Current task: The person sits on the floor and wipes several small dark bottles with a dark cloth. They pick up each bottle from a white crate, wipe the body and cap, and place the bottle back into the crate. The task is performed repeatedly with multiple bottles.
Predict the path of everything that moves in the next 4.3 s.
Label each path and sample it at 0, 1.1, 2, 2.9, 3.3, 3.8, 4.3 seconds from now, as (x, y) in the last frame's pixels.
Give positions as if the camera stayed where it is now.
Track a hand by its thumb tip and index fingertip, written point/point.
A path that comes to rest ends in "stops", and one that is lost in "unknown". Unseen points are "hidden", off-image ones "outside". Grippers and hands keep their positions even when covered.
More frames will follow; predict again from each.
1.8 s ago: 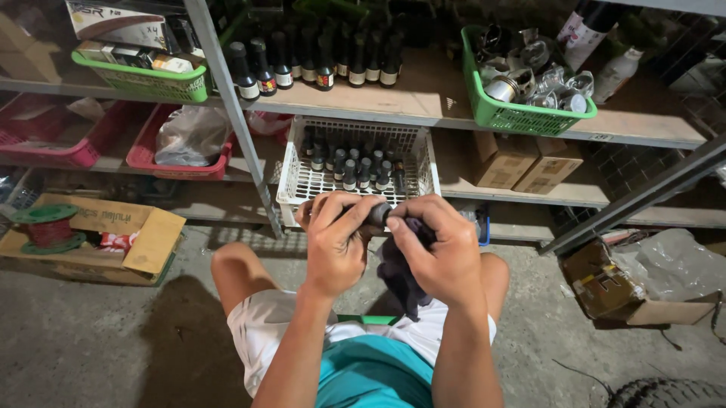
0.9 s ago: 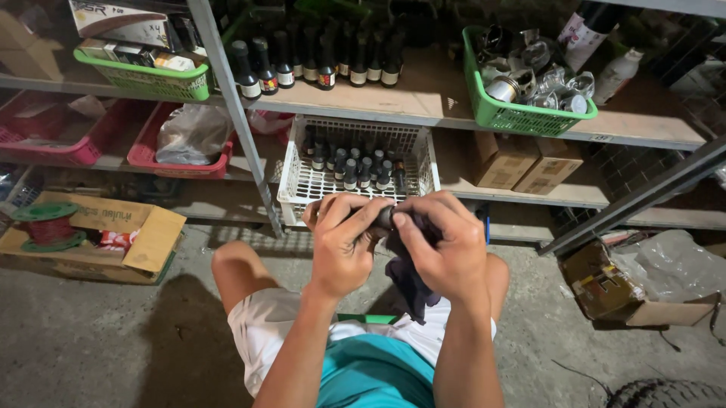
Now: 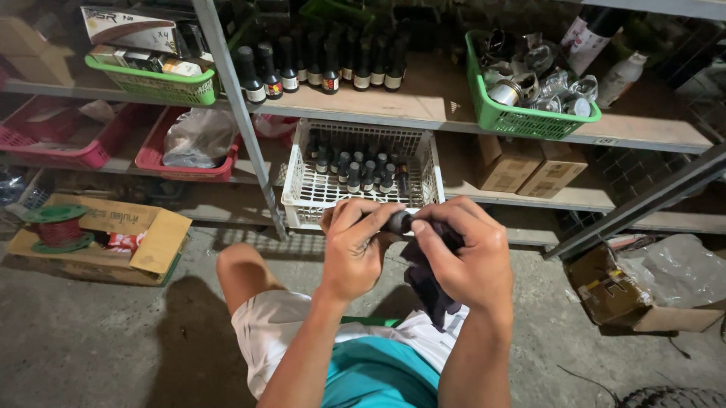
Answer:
dark purple cloth: (431, 278) (381, 225) (377, 252) (377, 272) (367, 267) (379, 264) (366, 278)
small dark bottle with grey cap: (388, 223) (357, 206) (360, 210) (357, 212) (351, 213) (355, 210) (357, 219)
left hand: (403, 226)/(406, 207) (361, 206)/(373, 206) (360, 198)/(367, 186) (354, 198)/(360, 180) (354, 200)/(346, 182) (372, 197)/(351, 179) (359, 210)/(362, 191)
right hand: (418, 224)/(414, 219) (404, 193)/(388, 181) (368, 217)/(374, 202) (377, 214)/(365, 239) (358, 240)/(357, 230) (346, 240)/(362, 227) (366, 254)/(363, 249)

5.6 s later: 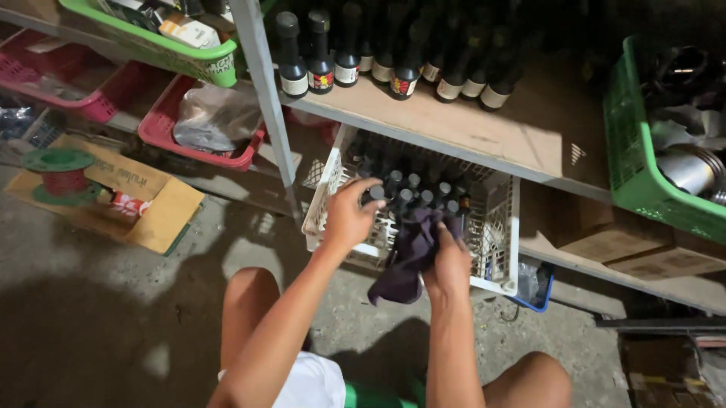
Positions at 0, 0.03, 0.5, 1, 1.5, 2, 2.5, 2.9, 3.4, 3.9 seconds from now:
dark purple cloth: (408, 256) (406, 255) (398, 260) (413, 217) (417, 184) (470, 251) (475, 381) (485, 389) (479, 393) (473, 351)
small dark bottle with grey cap: (373, 198) (372, 195) (375, 192) hidden hidden hidden (433, 300) stops
small dark bottle with grey cap: (407, 66) (407, 66) (407, 66) (407, 66) (417, 88) (458, 222) (473, 293) (487, 312) (487, 322) (469, 324)
left hand: (386, 204)/(382, 185) (383, 203)/(380, 185) (381, 199)/(377, 182) (404, 138)/(396, 127) (431, 105)/(404, 92) (469, 253)/(456, 245) (494, 369)/(469, 330) (495, 401)/(482, 390) (497, 385)/(487, 353) (461, 351)/(465, 343)
right hand: (442, 220)/(440, 218) (439, 217)/(437, 216) (432, 214)/(428, 216) (459, 171)/(450, 168) (484, 113)/(469, 120) (461, 246)/(477, 212) (503, 323)/(483, 318) (543, 347)/(504, 339) (563, 362)/(519, 340) (538, 340)/(504, 325)

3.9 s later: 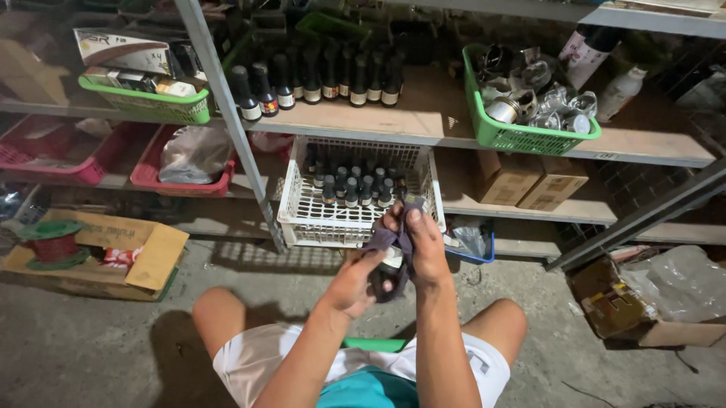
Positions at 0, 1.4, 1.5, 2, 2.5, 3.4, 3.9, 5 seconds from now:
dark purple cloth: (388, 244) (380, 247) (373, 247) (370, 242) (370, 259) (389, 250) (396, 244) (396, 251)
small dark bottle with grey cap: (397, 244) (388, 241) (384, 244) (382, 221) (356, 212) (371, 216) (358, 201) (364, 210)
left hand: (385, 252)/(389, 249) (373, 259)/(376, 254) (350, 242)/(381, 259) (378, 248)/(378, 245) (366, 228)/(353, 219) (391, 224)/(368, 206) (389, 215)/(361, 197) (397, 227)/(367, 208)
right hand: (415, 210)/(396, 212) (403, 224)/(385, 221) (400, 225)/(381, 223) (389, 220)/(369, 222) (381, 228)/(361, 213) (407, 220)/(394, 209) (411, 227)/(412, 204) (411, 230)/(418, 205)

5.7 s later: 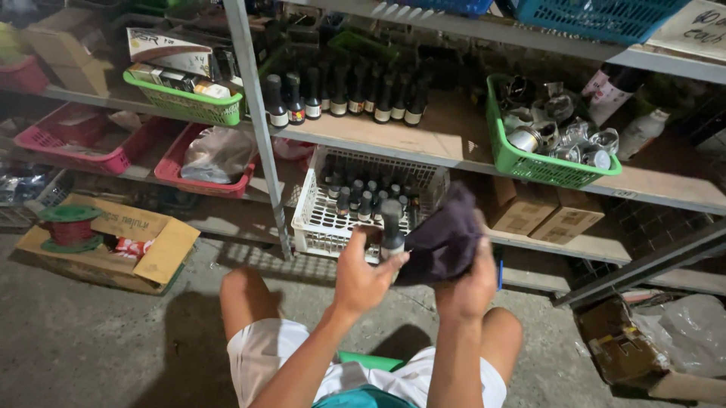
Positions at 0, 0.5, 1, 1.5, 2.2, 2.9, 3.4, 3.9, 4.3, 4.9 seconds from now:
dark purple cloth: (442, 240) (408, 240) (428, 222) (450, 245) (424, 273) (425, 287) (410, 264) (411, 223) (380, 238) (373, 213)
small dark bottle with grey cap: (391, 236) (387, 258) (402, 229) (404, 245) (398, 248) (404, 252) (395, 215) (396, 192) (375, 204) (364, 189)
left hand: (408, 259)/(385, 234) (401, 270)/(388, 265) (416, 261)/(420, 217) (405, 266)/(409, 246) (413, 258)/(410, 231) (411, 255)/(417, 234) (393, 229)/(408, 197) (399, 205)/(412, 183) (377, 216)/(389, 195) (370, 197)/(376, 176)
right hand: (484, 242)/(480, 213) (435, 230)/(420, 211) (456, 201)/(441, 195) (480, 224)/(468, 213) (421, 238)/(431, 229) (422, 243)/(423, 240) (410, 225)/(413, 209) (414, 198)/(415, 188) (390, 209)/(391, 200) (379, 189)/(378, 181)

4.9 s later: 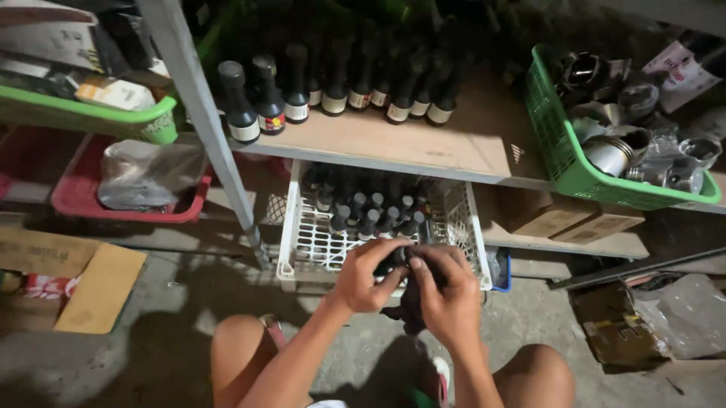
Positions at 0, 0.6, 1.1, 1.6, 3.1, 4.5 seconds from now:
dark purple cloth: (411, 304) (412, 268) (411, 274) (412, 261) (432, 267) (430, 254)
small dark bottle with grey cap: (394, 260) (387, 217) (400, 219) (413, 212) (426, 220) (414, 211)
left hand: (403, 272)/(411, 241) (399, 226)/(401, 202) (410, 227)/(409, 203) (416, 224)/(421, 196) (429, 231)/(433, 204) (410, 209)/(423, 202)
right hand: (418, 264)/(415, 250) (406, 218)/(405, 211) (419, 216)/(418, 212) (432, 212)/(430, 204) (437, 221)/(439, 220) (429, 220)/(423, 211)

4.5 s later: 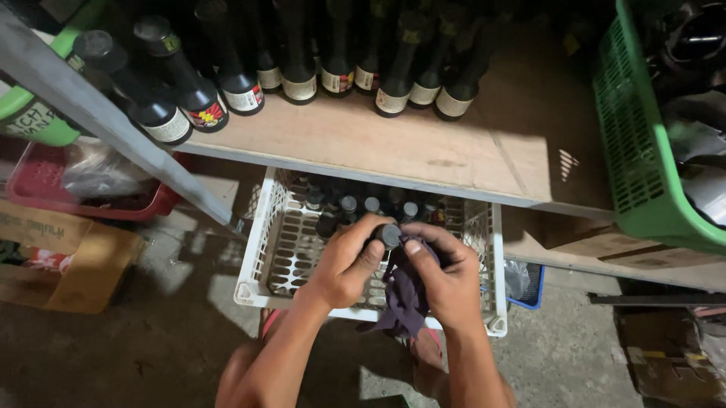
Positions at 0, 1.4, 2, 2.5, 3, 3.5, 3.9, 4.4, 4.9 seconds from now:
small dark bottle with grey cap: (387, 239) (391, 245) (390, 255) (391, 260) (392, 266) (393, 250) (400, 247) (399, 245) (398, 239)
left hand: (376, 244)/(399, 229) (371, 238)/(395, 237) (374, 237)/(384, 251) (377, 237)/(373, 268) (379, 245)/(372, 277) (375, 232)/(397, 238) (388, 243)/(410, 226) (407, 253)/(403, 224) (409, 242)/(404, 214)
right hand: (407, 251)/(402, 237) (413, 244)/(408, 235) (403, 261)/(400, 247) (406, 260)/(405, 258) (402, 257)/(407, 261) (405, 251)/(405, 241) (417, 238)/(415, 229) (409, 242)/(407, 227) (414, 238)/(413, 225)

